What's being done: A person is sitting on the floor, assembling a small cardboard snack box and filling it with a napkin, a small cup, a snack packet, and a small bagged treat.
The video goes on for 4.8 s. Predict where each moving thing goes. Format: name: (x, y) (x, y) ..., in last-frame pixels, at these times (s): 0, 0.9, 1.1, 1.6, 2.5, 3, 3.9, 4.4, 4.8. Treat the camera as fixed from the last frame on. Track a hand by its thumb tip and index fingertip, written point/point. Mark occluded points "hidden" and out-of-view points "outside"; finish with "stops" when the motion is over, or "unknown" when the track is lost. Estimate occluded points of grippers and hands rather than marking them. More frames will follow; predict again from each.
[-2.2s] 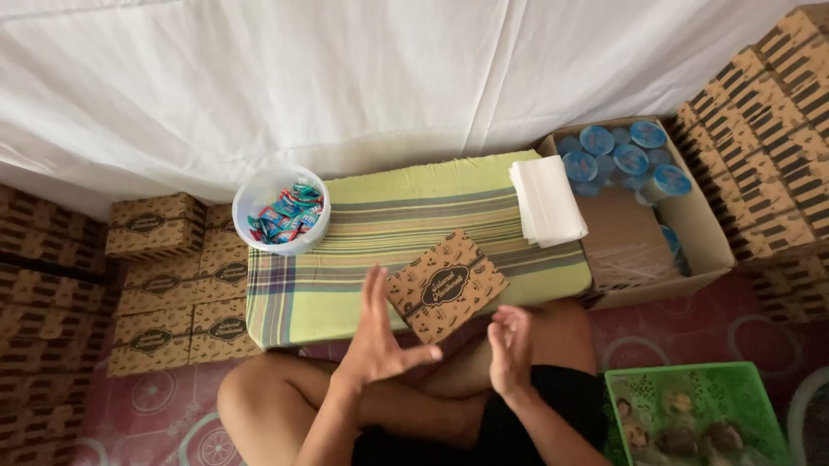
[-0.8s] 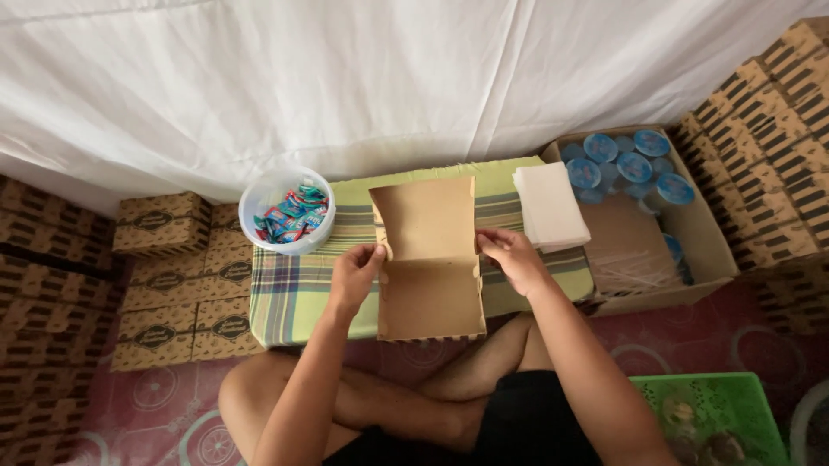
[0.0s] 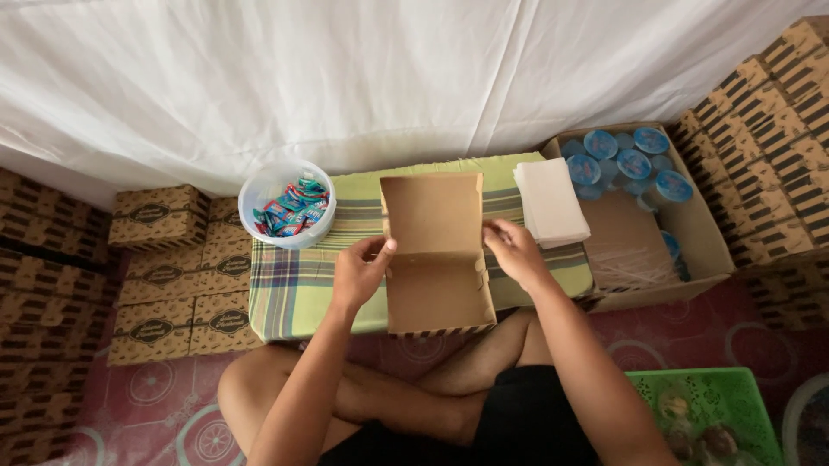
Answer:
left hand: (393, 243)/(387, 243) (425, 249)/(422, 252) (398, 226)/(396, 224) (386, 196)/(384, 180) (387, 213)/(359, 192) (385, 219)/(376, 198) (398, 251)/(377, 232) (406, 329)/(376, 289) (408, 329)/(381, 292)
right hand: (479, 231)/(477, 225) (448, 250)/(449, 249) (467, 224)/(469, 219) (486, 193)/(485, 178) (504, 203)/(510, 196) (506, 210)/(509, 201) (488, 230)/(500, 206) (571, 227)/(592, 206) (563, 228)/(568, 222)

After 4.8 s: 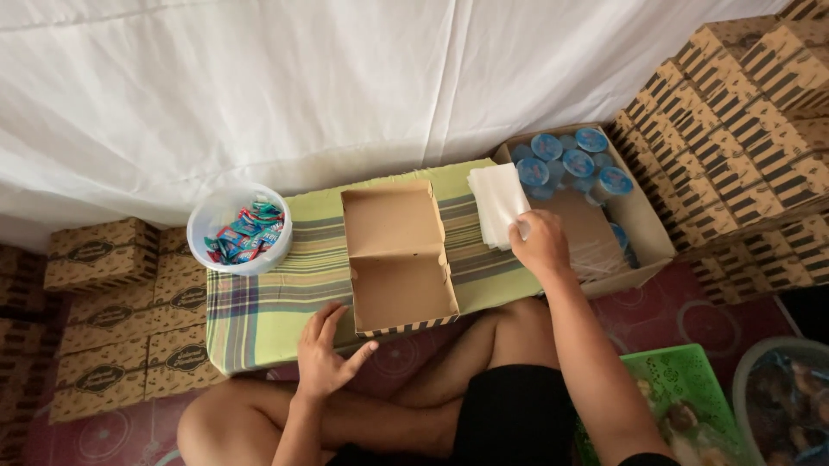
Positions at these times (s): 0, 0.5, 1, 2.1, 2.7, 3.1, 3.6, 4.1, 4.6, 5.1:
white paper napkin: (501, 203) (507, 204) (524, 184) (419, 448) outside outside (422, 449) (421, 455) (421, 447) (404, 463)
left hand: (375, 342)/(344, 308) (374, 344)/(345, 311) (368, 342)/(336, 325) (387, 429)/(390, 397) (354, 424)/(338, 369) (402, 414)/(376, 377) (403, 407)/(377, 363) (405, 402)/(382, 360) (404, 396)/(391, 365) (410, 392)/(409, 373)
right hand: (515, 227)/(519, 221) (527, 220)/(531, 215) (549, 202)/(545, 190) (464, 382)/(460, 378) (464, 388)/(463, 396) (474, 371)/(455, 360) (465, 365)/(461, 336) (466, 356)/(464, 341) (471, 340)/(476, 338) (444, 361)/(451, 350)

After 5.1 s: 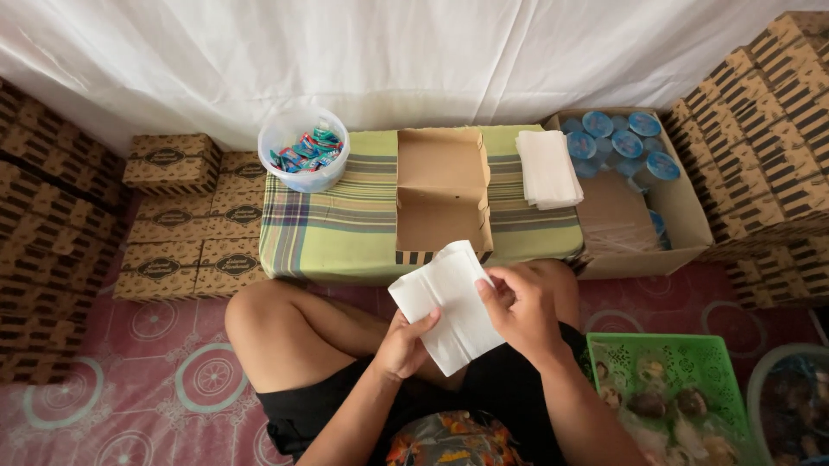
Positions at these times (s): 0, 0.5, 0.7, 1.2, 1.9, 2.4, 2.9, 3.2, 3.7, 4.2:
white paper napkin: (449, 307) (451, 317) (449, 311) (452, 304) (458, 312) (460, 335) (450, 335) (446, 313) (459, 316) (450, 341)
left hand: (437, 312)/(438, 297) (436, 306)/(434, 294) (424, 297)/(425, 284) (444, 315)/(426, 294) (346, 289)/(418, 295) (443, 330)/(440, 319) (435, 303)/(424, 319) (418, 292)/(416, 315) (406, 304)/(416, 296) (411, 339)/(444, 307)
right hand: (477, 281)/(484, 274) (479, 288)/(467, 275) (481, 289)/(473, 271) (475, 284)/(475, 284) (479, 303)/(482, 289) (473, 292)/(474, 285) (480, 281)/(484, 276) (485, 299)/(498, 294) (503, 296)/(500, 298) (461, 331)/(456, 308)

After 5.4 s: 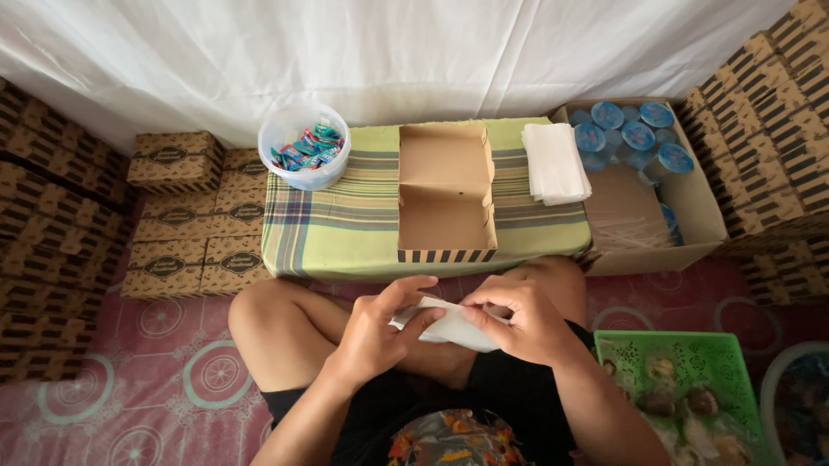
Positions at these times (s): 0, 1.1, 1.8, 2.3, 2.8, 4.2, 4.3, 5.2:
white paper napkin: (449, 324) (449, 289) (456, 286) (447, 292) (446, 290) (438, 299) (440, 299) (444, 310)
left hand: (441, 317)/(437, 282) (434, 299)/(420, 278) (424, 297)/(416, 276) (430, 299)/(408, 284) (428, 297)/(416, 292) (426, 307)/(427, 301) (417, 302)/(425, 301) (442, 314)/(431, 300)
right hand: (464, 315)/(462, 312) (500, 266)/(497, 270) (502, 265)/(493, 266) (496, 272)/(491, 272) (487, 288)/(489, 283) (435, 346)/(431, 310) (438, 349)/(430, 313) (457, 305)/(453, 304)

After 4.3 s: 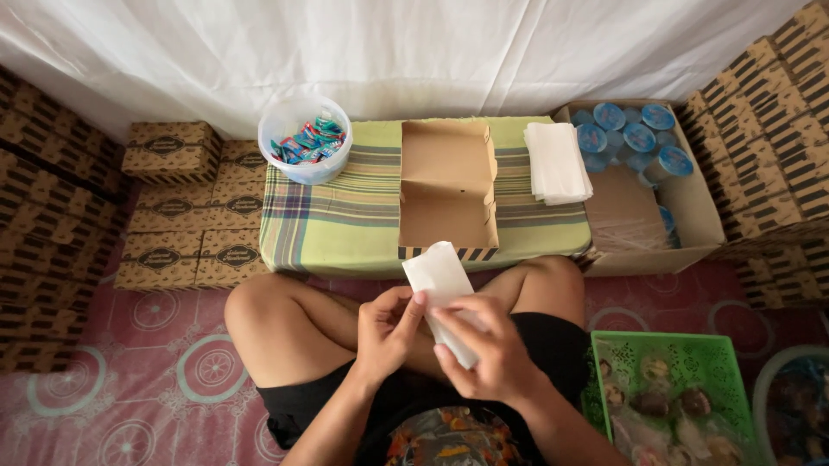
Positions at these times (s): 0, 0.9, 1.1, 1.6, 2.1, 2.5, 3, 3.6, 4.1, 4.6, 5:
white paper napkin: (444, 298) (447, 308) (447, 312) (446, 321) (445, 318) (448, 323) (451, 329) (453, 337) (443, 344) (442, 320) (443, 299)
left hand: (421, 300)/(429, 299) (445, 313)/(434, 299) (445, 315)/(433, 293) (443, 315)/(433, 299) (439, 314)/(428, 294) (438, 312)/(429, 298) (439, 313)/(432, 295) (457, 319)/(462, 291) (443, 306)/(445, 285) (443, 306)/(427, 275) (446, 313)/(431, 289)
right hand: (441, 348)/(435, 312) (460, 304)/(456, 303) (465, 299)/(458, 307) (465, 302)/(458, 311) (471, 297)/(460, 303) (482, 296)/(469, 299) (481, 297)/(469, 302) (453, 314)/(457, 316) (451, 332)/(451, 325) (462, 307)/(457, 307) (460, 297)/(457, 302)

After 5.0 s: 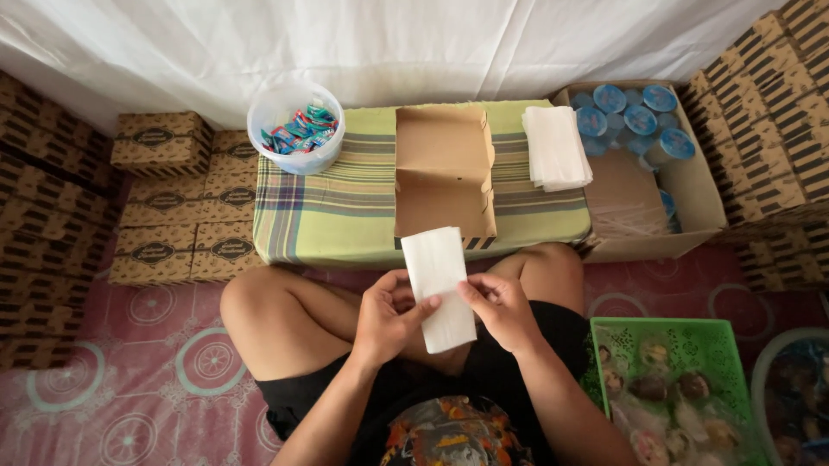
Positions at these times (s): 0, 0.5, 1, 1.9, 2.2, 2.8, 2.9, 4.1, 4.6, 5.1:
white paper napkin: (438, 289) (441, 278) (445, 278) (453, 260) (454, 266) (459, 294) (461, 300) (478, 307) (487, 294) (497, 285)
left hand: (441, 302)/(426, 279) (440, 312)/(431, 294) (447, 318)/(441, 295) (468, 309)/(442, 288) (470, 318)/(439, 282) (455, 326)/(435, 278) (461, 314)/(445, 277) (449, 315)/(443, 286) (436, 315)/(426, 285) (409, 301)/(398, 269)
right hand: (455, 286)/(453, 291) (459, 280)/(457, 287) (459, 282)/(459, 287) (467, 276)/(465, 280) (462, 273)/(464, 284) (504, 265)/(503, 270) (484, 277)/(487, 277) (494, 276)/(496, 275) (520, 266)/(520, 267) (516, 279)/(517, 276)

